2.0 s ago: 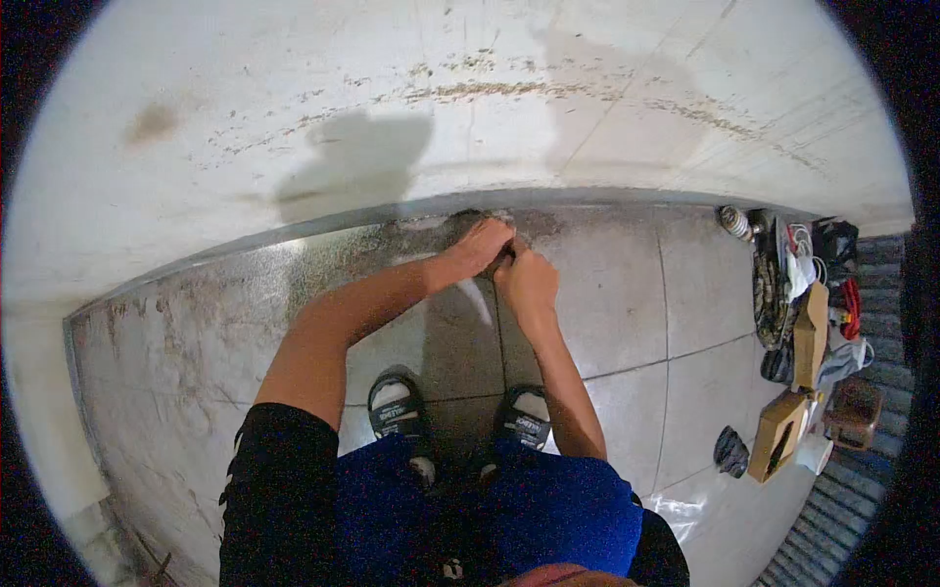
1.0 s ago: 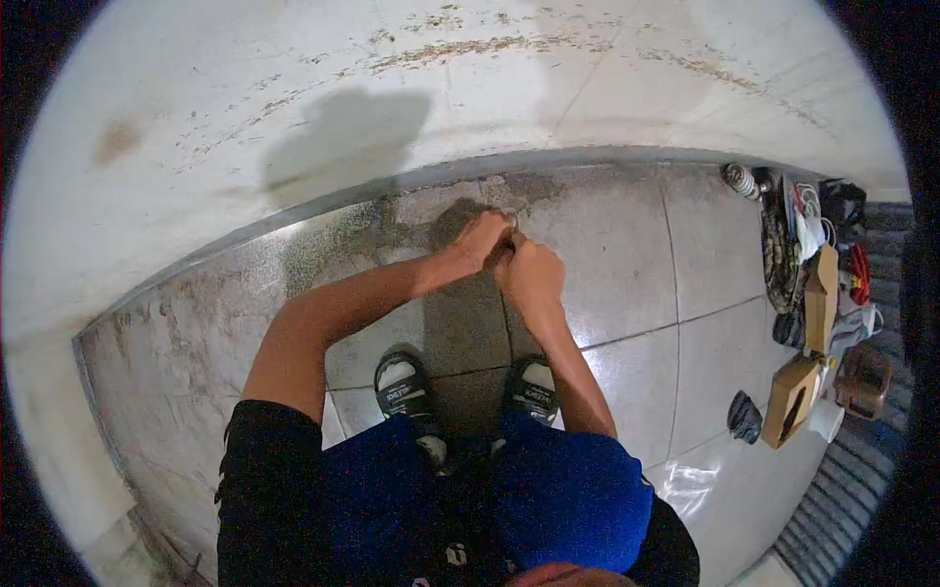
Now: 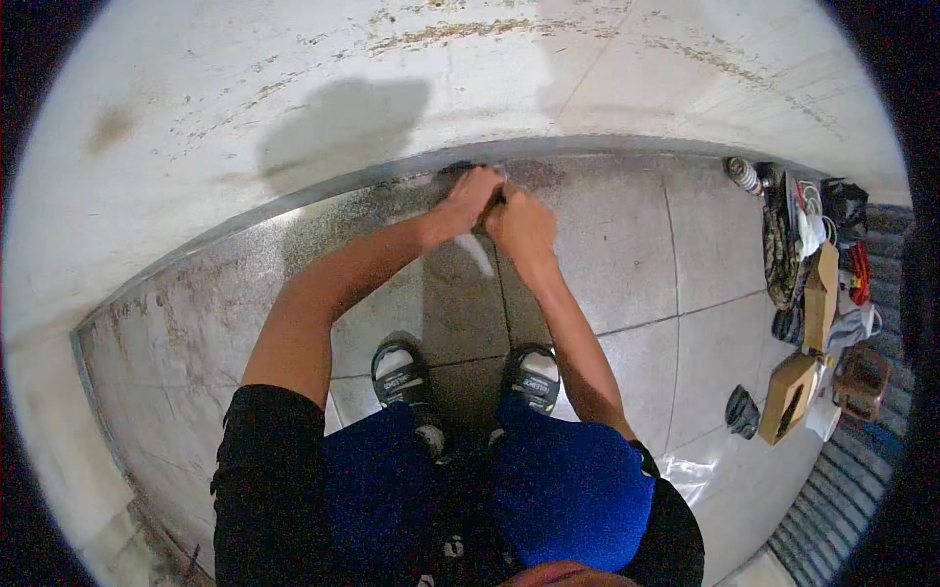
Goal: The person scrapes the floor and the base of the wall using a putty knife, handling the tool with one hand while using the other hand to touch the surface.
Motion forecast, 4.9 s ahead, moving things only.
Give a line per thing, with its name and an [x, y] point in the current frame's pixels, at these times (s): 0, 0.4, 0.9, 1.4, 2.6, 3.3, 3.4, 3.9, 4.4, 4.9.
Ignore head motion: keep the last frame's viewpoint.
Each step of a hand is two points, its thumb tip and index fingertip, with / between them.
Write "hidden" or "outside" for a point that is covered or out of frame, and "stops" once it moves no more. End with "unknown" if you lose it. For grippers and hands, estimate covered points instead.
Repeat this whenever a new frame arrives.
metal putty knife with dark handle: [501, 188] [500, 197] [516, 215] [517, 184] [506, 187] [510, 180] [513, 196] [512, 187] [517, 183] [518, 203]
left hand: [499, 198]/[497, 190] [488, 207]/[491, 195] [502, 224]/[506, 214] [515, 206]/[516, 186] [508, 195]/[507, 192] [506, 204]/[511, 179] [518, 194]/[516, 199] [507, 205]/[512, 190] [509, 204]/[519, 179] [507, 207]/[513, 194]
right hand: [499, 210]/[504, 199] [497, 217]/[501, 206] [512, 228]/[517, 222] [512, 201]/[519, 196] [501, 213]/[510, 206] [502, 206]/[511, 198] [503, 216]/[514, 208] [508, 205]/[512, 201] [510, 203]/[518, 197] [511, 216]/[518, 209]

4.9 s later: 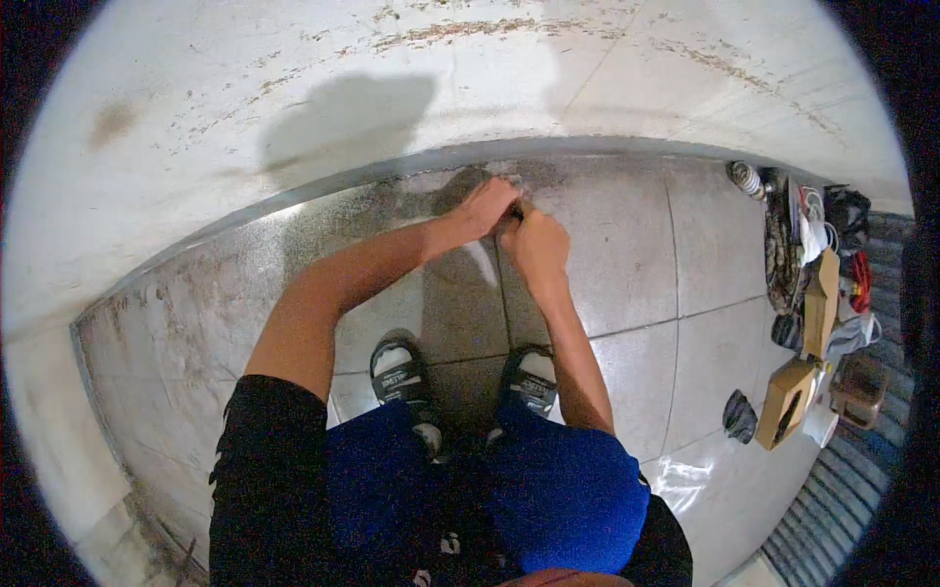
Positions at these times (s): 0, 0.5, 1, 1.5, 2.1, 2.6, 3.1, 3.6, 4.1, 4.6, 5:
metal putty knife with dark handle: [520, 203] [526, 212] [519, 196] [517, 210] [516, 200] [520, 212] [525, 193] [524, 189] [507, 209] [506, 217] [522, 244]
left hand: [509, 206]/[515, 194] [467, 268]/[475, 252] [424, 307]/[428, 288] [437, 295]/[437, 282] [508, 225]/[509, 202] [499, 208]/[512, 183] [501, 205]/[508, 196] [505, 187]/[505, 183] [436, 252]/[443, 228] [451, 264]/[454, 251] [436, 267]/[449, 253]
right hand: [513, 216]/[520, 208] [532, 237]/[534, 230] [526, 219]/[533, 213] [520, 228]/[528, 222] [517, 208]/[527, 207] [522, 231]/[527, 228] [527, 213]/[530, 207] [531, 204]/[533, 194] [522, 231]/[523, 219] [522, 250]/[519, 229] [533, 273]/[534, 263]

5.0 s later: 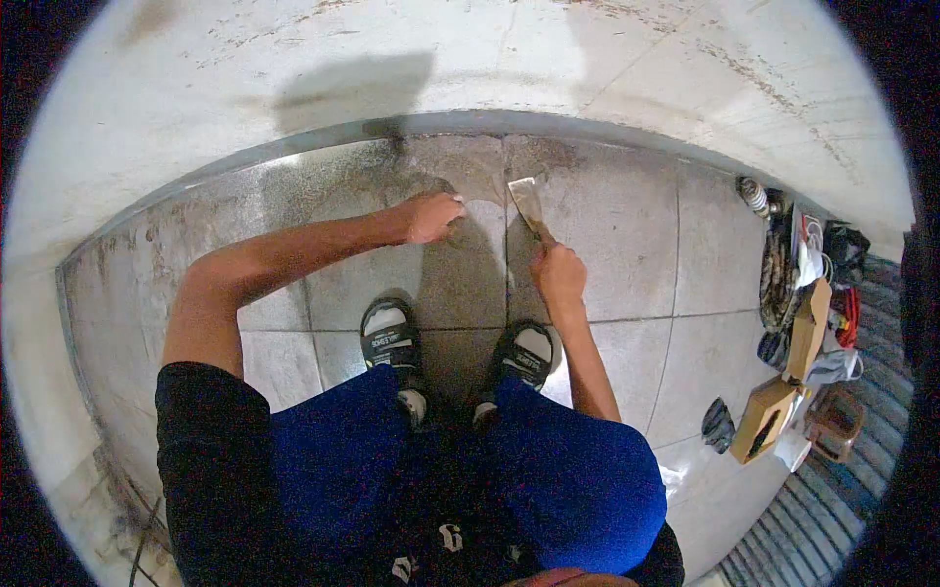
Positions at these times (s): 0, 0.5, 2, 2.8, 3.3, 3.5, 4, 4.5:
metal putty knife with dark handle: [535, 217] [532, 210] [524, 201] [513, 175] [506, 168] [509, 166] [521, 168] [533, 194]
left hand: [445, 229]/[460, 216] [491, 232]/[503, 196] [506, 199]/[519, 181] [503, 190]/[506, 180] [501, 184]/[497, 182] [495, 183]/[493, 180] [512, 184]/[508, 179] [522, 199]/[525, 194]
right hand: [543, 247]/[545, 238] [533, 232]/[536, 232] [527, 224]/[531, 208] [511, 190]/[521, 196] [506, 187]/[513, 188] [503, 201]/[510, 201] [519, 181]/[527, 186] [531, 200]/[539, 206]

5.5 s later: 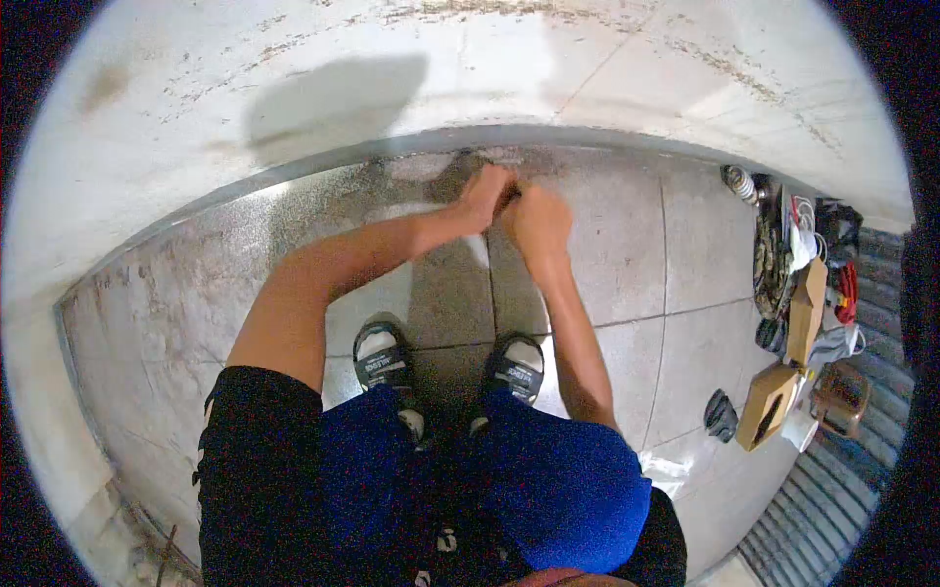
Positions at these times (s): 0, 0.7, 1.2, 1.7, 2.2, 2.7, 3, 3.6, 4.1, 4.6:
metal putty knife with dark handle: [514, 186] [518, 201] [523, 217] [518, 202] [523, 179] [520, 192] [525, 181] [520, 183] [513, 190] [506, 199]
left hand: [513, 195]/[509, 189] [486, 220]/[487, 169] [503, 244]/[523, 205] [507, 212]/[521, 195] [511, 189]/[519, 177] [494, 199]/[513, 184] [503, 196]/[516, 178] [503, 192]/[507, 183] [499, 195]/[503, 190] [464, 231]/[470, 204]
right hand: [513, 193]/[523, 196] [527, 215]/[529, 206] [529, 242]/[537, 228] [522, 211]/[524, 207] [527, 187]/[531, 190] [518, 200]/[526, 192] [525, 192]/[532, 184] [516, 199]/[522, 192] [508, 205]/[518, 196] [512, 215]/[519, 209]

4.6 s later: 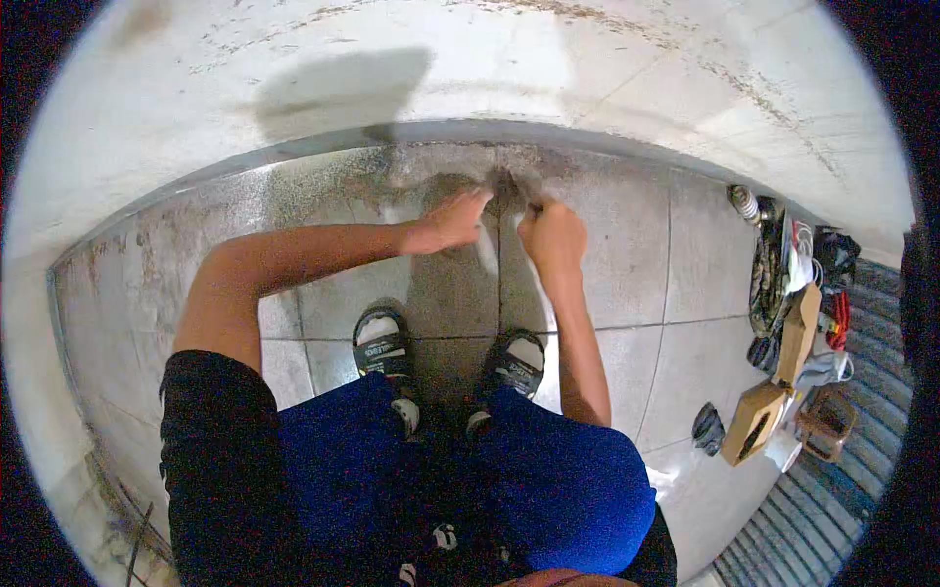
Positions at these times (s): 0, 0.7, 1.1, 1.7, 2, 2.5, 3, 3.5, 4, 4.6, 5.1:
metal putty knife with dark handle: [526, 194] [520, 171] [513, 185] [538, 196] [543, 205] [547, 195] [555, 220] [559, 206] [553, 207] [557, 187] [552, 190]
left hand: [480, 222]/[488, 196] [490, 281]/[496, 270] [485, 296]/[487, 287] [521, 298]/[519, 289] [523, 274]/[520, 268] [541, 228]/[547, 194] [541, 221]/[557, 196] [553, 220]/[556, 197] [550, 210]/[558, 192] [540, 196]/[539, 188] [538, 194]/[543, 181]
right hand: [531, 210]/[537, 205] [531, 190]/[537, 189] [518, 197]/[526, 194] [543, 218]/[551, 216] [549, 223]/[553, 216] [552, 214]/[555, 210] [568, 240]/[570, 225] [560, 219]/[566, 214] [556, 220]/[558, 214] [561, 198]/[561, 189] [554, 200]/[556, 194]

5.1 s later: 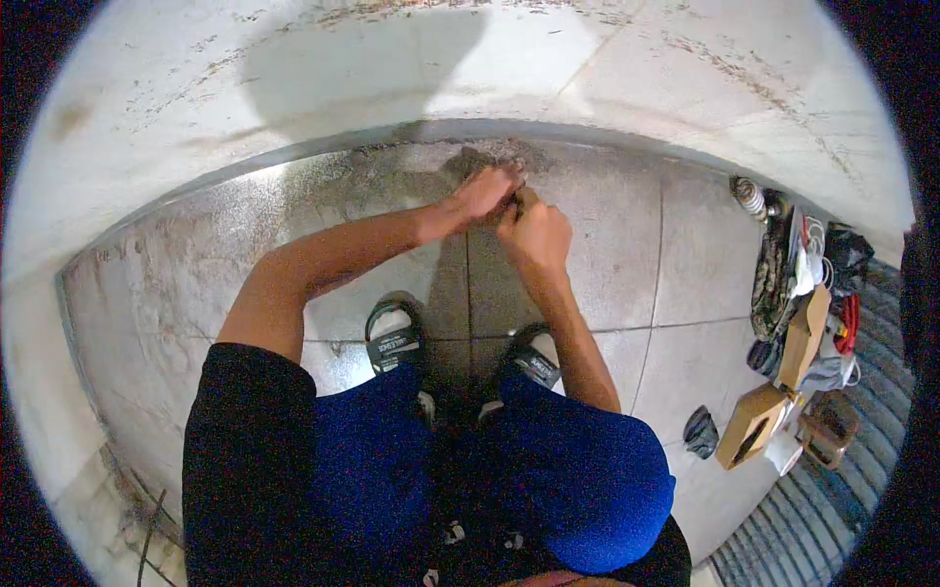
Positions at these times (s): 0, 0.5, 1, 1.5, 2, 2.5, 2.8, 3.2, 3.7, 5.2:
metal putty knife with dark handle: [517, 191] [521, 171] [507, 200] [506, 173] [516, 190] [507, 179] [502, 203] [517, 199] [505, 190] [517, 221]
left hand: [507, 193]/[512, 179] [515, 181]/[517, 173] [506, 193]/[511, 181] [500, 171]/[516, 157] [521, 185]/[509, 184] [511, 174]/[507, 170] [501, 190]/[502, 184] [476, 203]/[493, 166] [500, 209]/[510, 171] [441, 194]/[448, 153]
right hand: [512, 205]/[517, 197] [515, 189]/[522, 171] [506, 211]/[509, 201] [503, 192]/[510, 183] [512, 217]/[521, 196] [504, 204]/[513, 182] [501, 221]/[504, 211] [523, 228]/[529, 215] [502, 213]/[514, 196] [541, 245]/[541, 234]

